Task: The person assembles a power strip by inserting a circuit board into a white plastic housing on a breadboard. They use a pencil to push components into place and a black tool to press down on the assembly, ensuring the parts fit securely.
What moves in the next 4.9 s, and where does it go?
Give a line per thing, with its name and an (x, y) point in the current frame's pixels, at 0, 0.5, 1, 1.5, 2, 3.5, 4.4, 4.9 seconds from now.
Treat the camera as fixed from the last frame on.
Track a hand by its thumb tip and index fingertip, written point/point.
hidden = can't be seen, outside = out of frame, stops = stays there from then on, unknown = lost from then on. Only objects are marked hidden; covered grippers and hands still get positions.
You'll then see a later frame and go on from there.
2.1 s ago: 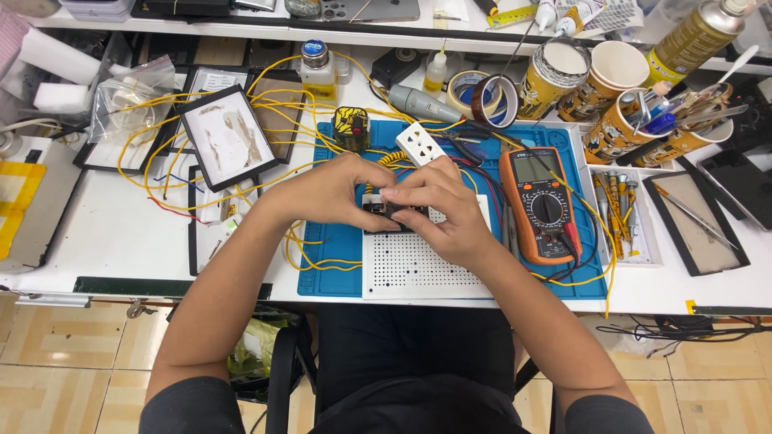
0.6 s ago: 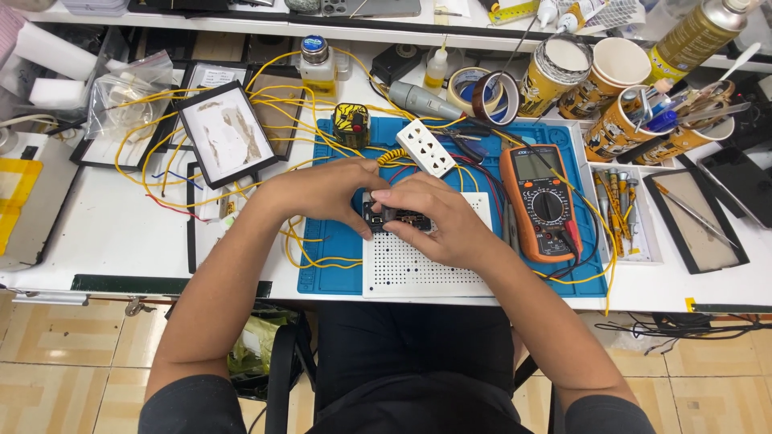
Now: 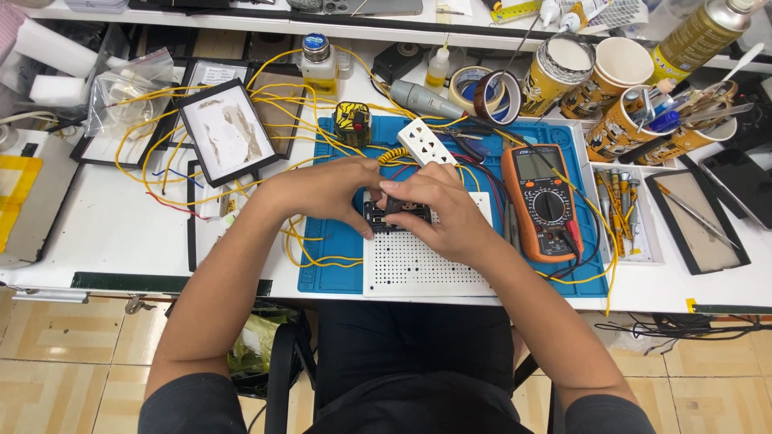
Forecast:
black screwdriver: (393, 204) (392, 205) (396, 200) (392, 206) (393, 208) (394, 210) (392, 208) (460, 177)
right hand: (384, 219)/(382, 190) (385, 217)/(382, 188) (386, 213)/(389, 179) (384, 217)/(388, 187) (383, 222)/(384, 190) (383, 218)/(380, 191) (383, 217)/(380, 188) (443, 202)/(486, 135)

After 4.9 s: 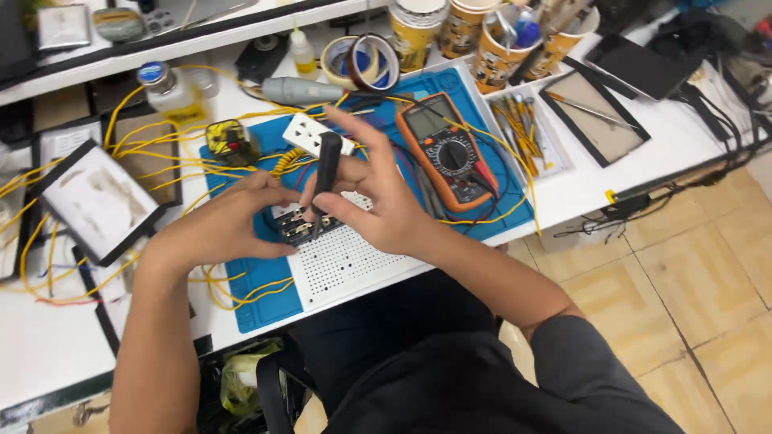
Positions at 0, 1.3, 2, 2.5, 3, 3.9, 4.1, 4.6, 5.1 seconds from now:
white power strip cover: (314, 135) (314, 135) (314, 135) (314, 135) (312, 139) (311, 158) (307, 159) (333, 114) (316, 184)
left hand: (294, 259)/(298, 213) (299, 260)/(317, 197) (292, 254)/(315, 184) (290, 254)/(309, 184) (293, 243)/(305, 180) (289, 192)/(274, 130) (286, 191)/(276, 140) (290, 247)/(290, 178) (291, 238)/(284, 198)
right hand: (322, 199)/(333, 117) outside (582, 65)/(580, 44) (361, 178)/(348, 160) (326, 162)/(308, 121) (323, 173)/(301, 129) (322, 183)/(308, 134) (348, 139)/(342, 93) (333, 202)/(313, 159)

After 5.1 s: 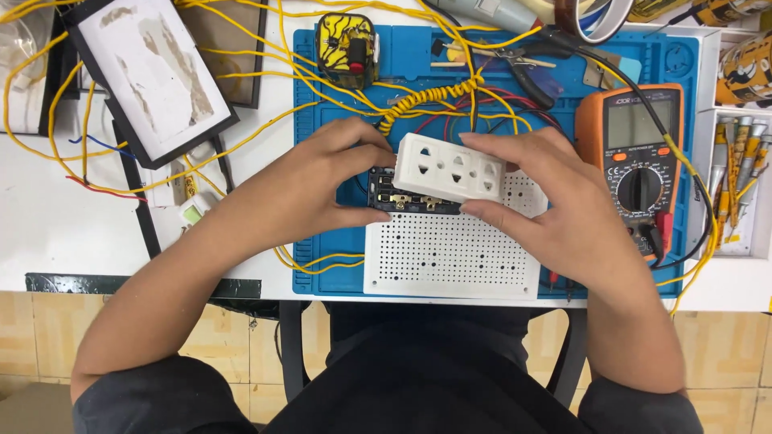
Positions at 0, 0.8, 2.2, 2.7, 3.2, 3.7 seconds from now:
white power strip cover: (449, 170) (416, 193) (413, 194) (415, 193) (420, 190) (414, 203)
left hand: (387, 223)/(397, 166) (369, 229)/(395, 155) (377, 224)/(400, 169) (290, 171)/(271, 109) (160, 266)/(150, 257) (184, 251)/(176, 249)
right hand: (465, 210)/(466, 140) (430, 223)/(420, 175) (430, 220)/(413, 175) (434, 224)/(416, 171) (438, 224)/(424, 163) (433, 234)/(417, 168)

